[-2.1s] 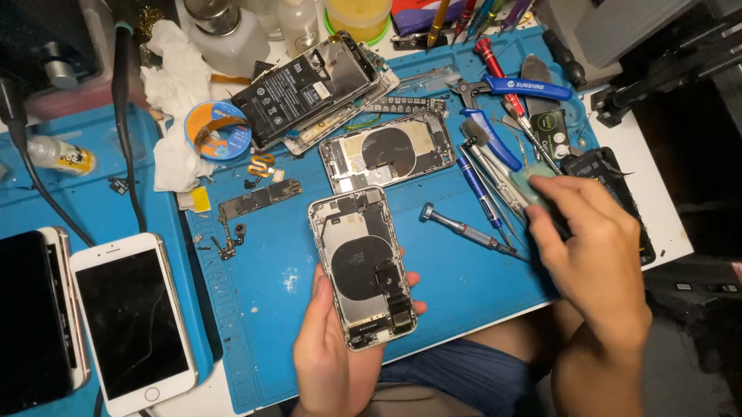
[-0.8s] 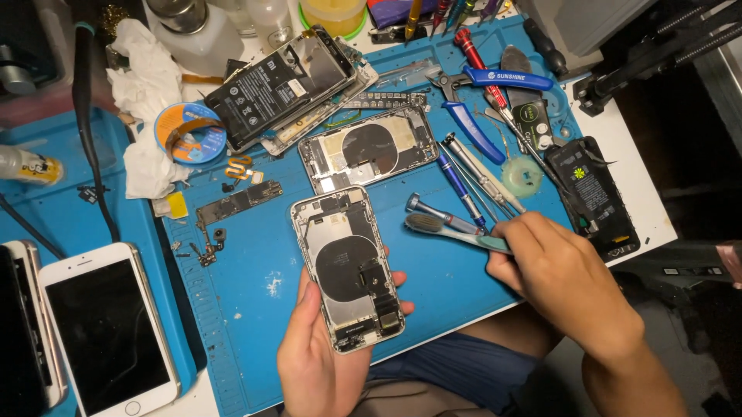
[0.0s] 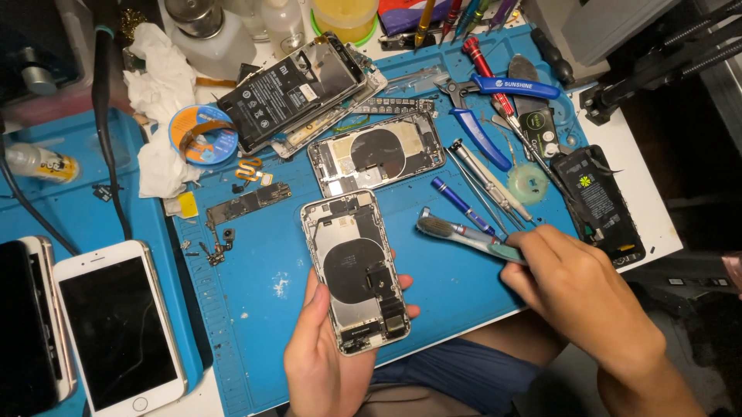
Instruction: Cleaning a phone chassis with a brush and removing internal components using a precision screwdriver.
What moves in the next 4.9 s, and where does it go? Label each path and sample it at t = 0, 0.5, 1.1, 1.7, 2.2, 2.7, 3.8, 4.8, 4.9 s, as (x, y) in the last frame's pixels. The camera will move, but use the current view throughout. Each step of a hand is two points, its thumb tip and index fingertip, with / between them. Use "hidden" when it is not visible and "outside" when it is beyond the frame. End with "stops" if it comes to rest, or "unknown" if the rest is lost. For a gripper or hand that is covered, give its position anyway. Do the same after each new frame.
white iPhone chassis: (355, 272) (354, 272) (356, 272) (355, 269) (355, 270) (356, 268) (356, 270) (378, 286) (382, 292)
green and white toothbrush: (478, 240) (458, 261) (453, 289) (463, 289) (538, 298) (502, 298) (543, 289) (412, 251) (406, 239)
grey precision screwdriver: (461, 229) (461, 229) (461, 229) (461, 229) (461, 229) (438, 259) (447, 250) (452, 216) (452, 216)
left hand: (325, 285)/(346, 239) (324, 287)/(345, 241) (331, 290)/(347, 246) (335, 290)/(349, 242) (335, 291)/(347, 242) (338, 290)/(347, 240) (337, 290)/(351, 242) (316, 278)/(386, 243) (310, 280)/(391, 250)
right hand: (512, 267)/(522, 257) (487, 285)/(484, 262) (482, 294)/(474, 275) (492, 296)/(484, 274) (498, 296)/(546, 304) (491, 286)/(514, 299) (502, 271)/(541, 296) (463, 278)/(457, 246) (473, 273)/(444, 237)

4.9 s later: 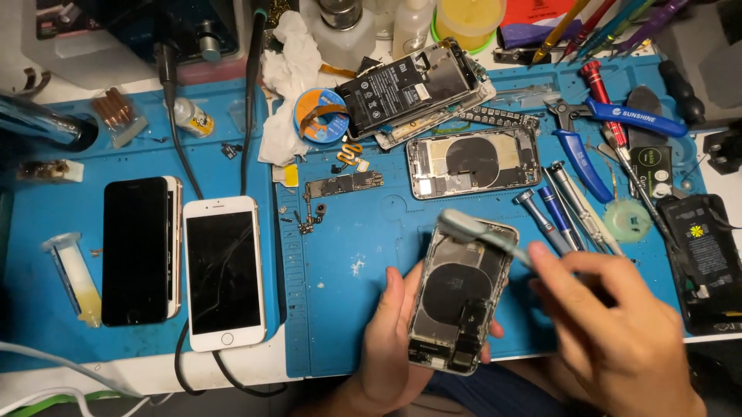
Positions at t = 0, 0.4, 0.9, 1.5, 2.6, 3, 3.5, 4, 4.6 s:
white iPhone chassis: (461, 294) (464, 291) (461, 284) (458, 282) (463, 304) (466, 291) (470, 292) (474, 289) (487, 285)
green and white toothbrush: (510, 247) (495, 309) (484, 312) (514, 366) (611, 242) stops
left hand: (395, 267)/(475, 256) (387, 261)/(480, 256) (380, 252)/(476, 249) (383, 252)/(474, 247) (397, 259)/(479, 273) (437, 309)/(473, 262) (450, 306)/(483, 256) (447, 298)/(468, 244) (440, 306)/(434, 252)
right hand: (560, 298)/(540, 254) (566, 337)/(510, 299) (533, 354)/(504, 309) (557, 394)/(524, 365) (522, 358)/(534, 308) (485, 371)/(511, 291) (489, 370)/(513, 290) (493, 365)/(514, 293) (494, 362)/(509, 295)

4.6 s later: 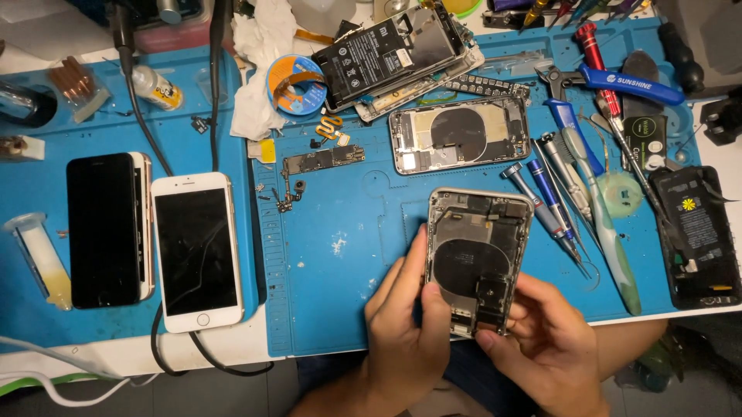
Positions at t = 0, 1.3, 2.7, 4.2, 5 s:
white iPhone chassis: (477, 263) (462, 262) (404, 284) (405, 302) (401, 298)
grey precision screwdriver: (543, 212) (543, 212) (543, 212) (504, 234) (508, 237)
left hand: (427, 285)/(421, 229) (445, 297)/(420, 238) (342, 262)/(419, 236) (343, 257)/(430, 243) (338, 247)/(425, 240)
right hand: (483, 341)/(500, 273) (503, 310)/(504, 251) (587, 259)/(607, 239) (536, 275)/(537, 254) (433, 384)/(464, 349)

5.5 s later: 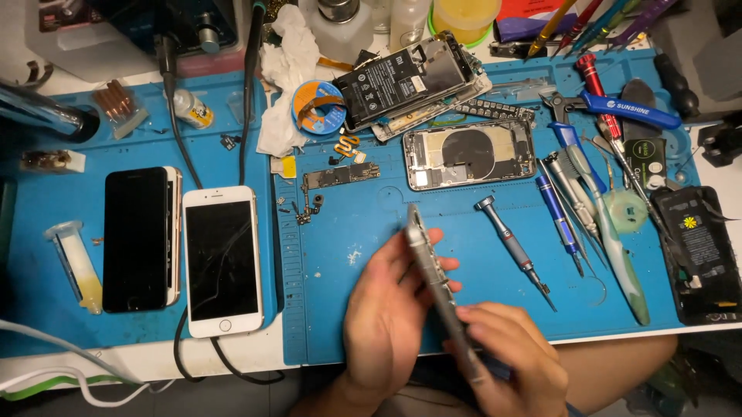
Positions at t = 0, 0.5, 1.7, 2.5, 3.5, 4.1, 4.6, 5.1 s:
white iPhone chassis: (444, 295) (472, 262) (485, 304) (477, 315) (483, 308) (485, 308) (484, 250) (473, 261)
left hand: (379, 262)/(416, 229) (437, 292)/(415, 245) (445, 303)/(443, 246) (435, 280)/(441, 258) (442, 262)/(447, 240) (431, 262)/(448, 239) (458, 282)/(452, 229) (437, 265)/(441, 268)
right hand: (450, 348)/(469, 325) (515, 314)/(510, 280) (513, 328)/(504, 303) (508, 329)/(496, 299) (516, 320)/(495, 291) (517, 318)/(495, 291) (511, 278)/(497, 248) (493, 290)/(480, 256)

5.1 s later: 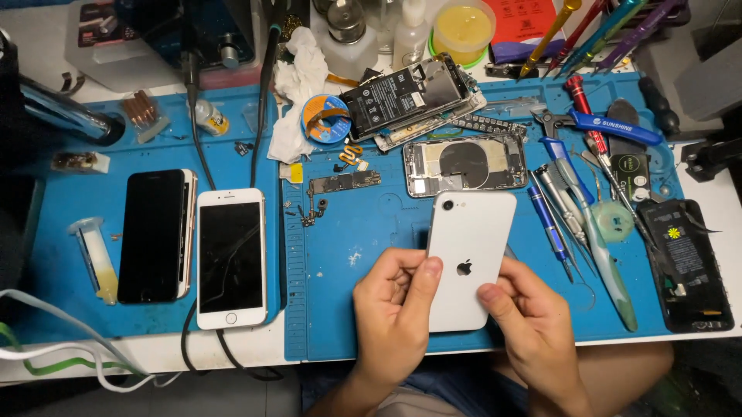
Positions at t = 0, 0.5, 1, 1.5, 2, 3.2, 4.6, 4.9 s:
white iPhone chassis: (467, 262) (469, 266) (475, 268) (480, 257) (527, 279) (547, 292) (533, 287) (529, 288)
left hand: (433, 263)/(437, 267) (449, 292)/(451, 262) (467, 295)/(466, 272) (484, 302)/(484, 272) (456, 284)/(463, 274) (457, 292)/(466, 285) (518, 348)/(491, 267) (511, 344)/(488, 268)
right hand: (486, 291)/(475, 260) (490, 282)/(487, 244) (494, 284)/(501, 238) (495, 321)/(486, 250) (577, 297)/(494, 265) (607, 278)/(498, 259) (576, 256)/(481, 282) (578, 257)/(477, 291)

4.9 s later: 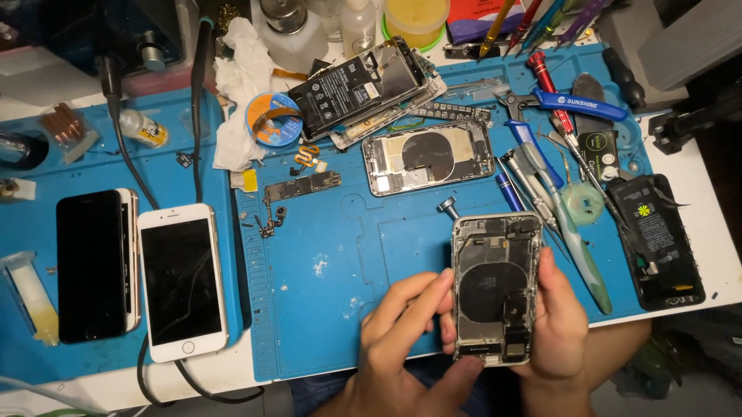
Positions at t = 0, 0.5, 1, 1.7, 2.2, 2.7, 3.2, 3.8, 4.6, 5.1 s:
white iPhone chassis: (495, 290) (492, 292) (483, 291) (489, 292) (489, 295) (490, 293) (470, 305) (470, 309) (459, 316) (448, 297)
left hand: (478, 353)/(450, 274) (458, 335)/(446, 274) (450, 336)/(441, 269) (467, 350)/(443, 264) (446, 352)/(419, 259) (466, 348)/(440, 263) (431, 290)/(427, 281) (430, 280)/(426, 272) (428, 275)/(428, 261) (493, 357)/(398, 241)
right hand: (544, 251)/(443, 295) (541, 257)/(460, 263) (534, 257)/(467, 247) (540, 259)/(452, 272) (535, 249)/(449, 286) (529, 245)/(447, 265) (523, 300)/(454, 265) (524, 308)/(447, 264) (486, 343)/(441, 272) (482, 310)/(433, 289)

